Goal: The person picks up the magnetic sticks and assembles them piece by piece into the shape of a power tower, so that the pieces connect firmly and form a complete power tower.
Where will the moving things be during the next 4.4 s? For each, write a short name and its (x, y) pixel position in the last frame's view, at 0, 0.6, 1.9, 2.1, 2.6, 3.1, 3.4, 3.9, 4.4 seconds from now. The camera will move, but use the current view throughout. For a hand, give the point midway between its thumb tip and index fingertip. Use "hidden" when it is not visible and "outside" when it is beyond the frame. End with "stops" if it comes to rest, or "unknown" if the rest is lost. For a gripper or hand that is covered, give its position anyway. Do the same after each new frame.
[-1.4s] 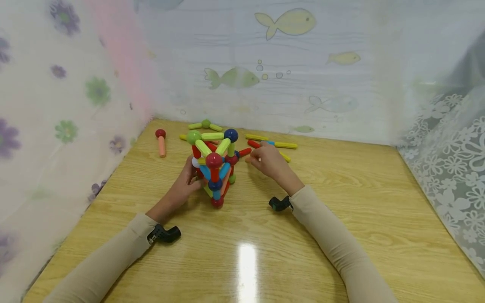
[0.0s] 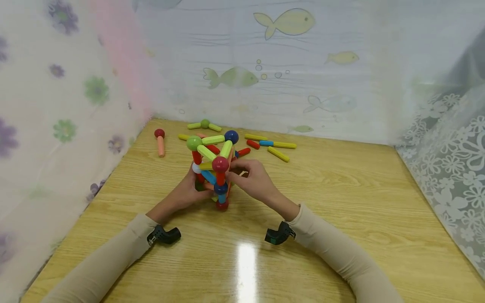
magnetic stick tower: (214, 170) (214, 170) (207, 168) (204, 168) (204, 167) (213, 165) stops
long orange stick: (230, 167) (231, 163) (209, 167) (205, 168) (202, 165) (206, 159) stops
long yellow stick: (279, 154) (279, 154) (279, 154) (275, 155) (270, 156) (235, 151) (232, 154) stops
right hand: (223, 173) (235, 142) (241, 146) (258, 142) (265, 152) (235, 151) (228, 157) (233, 144) (229, 144)

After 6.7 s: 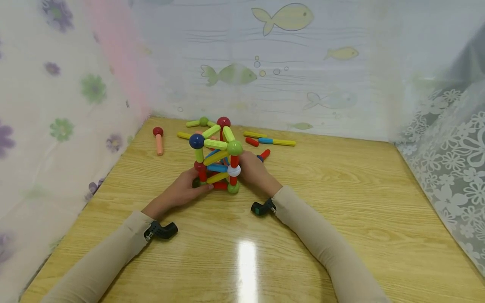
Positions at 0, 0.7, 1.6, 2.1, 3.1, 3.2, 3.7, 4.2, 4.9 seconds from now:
long yellow stick: (216, 157) (216, 157) (216, 157) (215, 157) (211, 154) (210, 153) (207, 152) (207, 152) hidden
short red stick: (265, 154) (269, 155) (257, 124) (234, 133) (224, 136) (224, 137) (218, 136) (218, 138) (213, 140)
dark blue ball: (260, 158) (261, 157) (264, 159) (264, 159) (264, 159) (266, 157) (247, 118) (216, 118) (209, 121)
left hand: (211, 179) (211, 180) (211, 180) (209, 179) (208, 167) (208, 167) (210, 166) stops
right hand: (228, 164) (262, 158) (253, 121) (228, 131) (254, 131) (257, 143) (244, 121) (216, 120) (209, 118)

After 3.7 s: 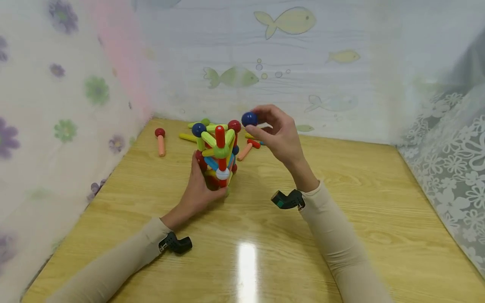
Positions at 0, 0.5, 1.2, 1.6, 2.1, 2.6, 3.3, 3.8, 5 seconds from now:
magnetic stick tower: (217, 160) (219, 161) (219, 162) (220, 161) (219, 161) (208, 164) (204, 161) (203, 160) (205, 165)
short red stick: (220, 137) (220, 140) (215, 142) (215, 142) (211, 141) (184, 136) (182, 127) stops
dark blue ball: (249, 120) (219, 120) (213, 123) (214, 122) (208, 122) (179, 118) (178, 108) stops
short red stick: (254, 143) (254, 143) (254, 143) (254, 143) (254, 143) (254, 143) (258, 146) (248, 125) (209, 143)
left hand: (212, 168) (213, 169) (214, 169) (215, 168) (213, 170) (202, 178) (199, 172) (198, 171) (198, 168)
right hand: (246, 123) (218, 122) (212, 120) (210, 123) (233, 109) (259, 112) (257, 148) (247, 129) (235, 125)

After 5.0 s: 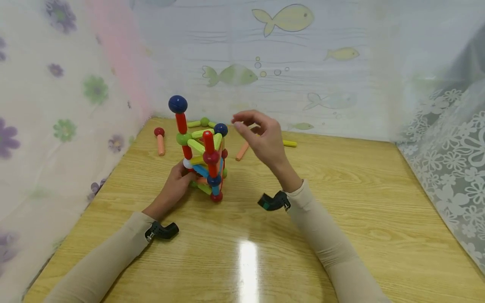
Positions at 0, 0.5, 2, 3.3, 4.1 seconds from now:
long orange stick: (222, 154) (210, 164) (205, 166) (209, 166) (214, 165)
short red stick: (208, 141) (187, 147) (181, 148) (185, 149) (193, 148)
short light blue stick: hidden (265, 142) (217, 127) (220, 127) (226, 126)
right hand: (233, 123) (263, 142) (231, 119) (217, 146) (228, 149)

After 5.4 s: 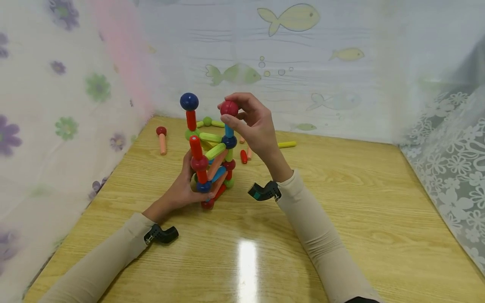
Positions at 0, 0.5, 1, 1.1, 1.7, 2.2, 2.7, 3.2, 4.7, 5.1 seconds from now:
magnetic stick tower: (211, 164) (217, 164) (224, 163) (224, 163) (229, 163) (240, 162) stops
long orange stick: (217, 165) (222, 165) (229, 164) (228, 164) (233, 164) (243, 164) stops
short red stick: (191, 120) (197, 119) (207, 118) (207, 118) (216, 117) (231, 116) stops
dark blue ball: (189, 102) (196, 101) (207, 100) (206, 100) (216, 99) (232, 98) stops
short red stick: (196, 148) (203, 146) (209, 145) (209, 145) (213, 144) (224, 142) stops
short light blue stick: (229, 130) (236, 126) (244, 129) (244, 129) (250, 131) (262, 132) stops
red ball: (229, 109) (236, 110) (244, 111) (245, 111) (252, 113) (265, 114) stops
red ball: (161, 131) (161, 131) (161, 131) (161, 131) (161, 131) (154, 137) (148, 140) (211, 109) (222, 125) (221, 124)
left hand: (205, 168) (208, 168) (209, 169) (206, 168) (158, 125) (158, 138) (152, 136) (207, 109) (226, 124) (225, 143)
right hand: (223, 110) (230, 121) (237, 147) (237, 152) (236, 171) (245, 173) (245, 173) (245, 174) (245, 174) (263, 156)

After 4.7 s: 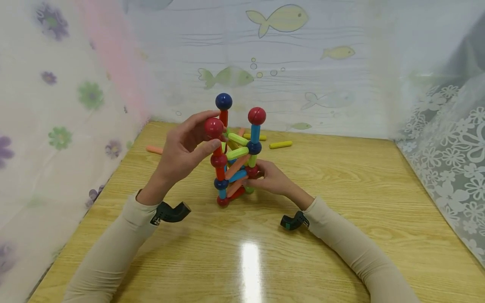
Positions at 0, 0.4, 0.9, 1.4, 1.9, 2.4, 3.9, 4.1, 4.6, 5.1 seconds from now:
short lime green stick: (191, 129) (191, 129) (191, 129) (192, 128) (196, 132) hidden (219, 113) stops
green ball: (201, 125) (201, 125) (201, 125) (201, 125) (201, 127) (201, 136) hidden hidden hidden (204, 140)
left hand: (217, 128) (217, 146) (189, 130) (189, 127) (194, 133) (191, 141) (216, 115) (217, 114) (213, 111) (207, 139)
right hand: (241, 176) (258, 157) (261, 154) (260, 164) stops

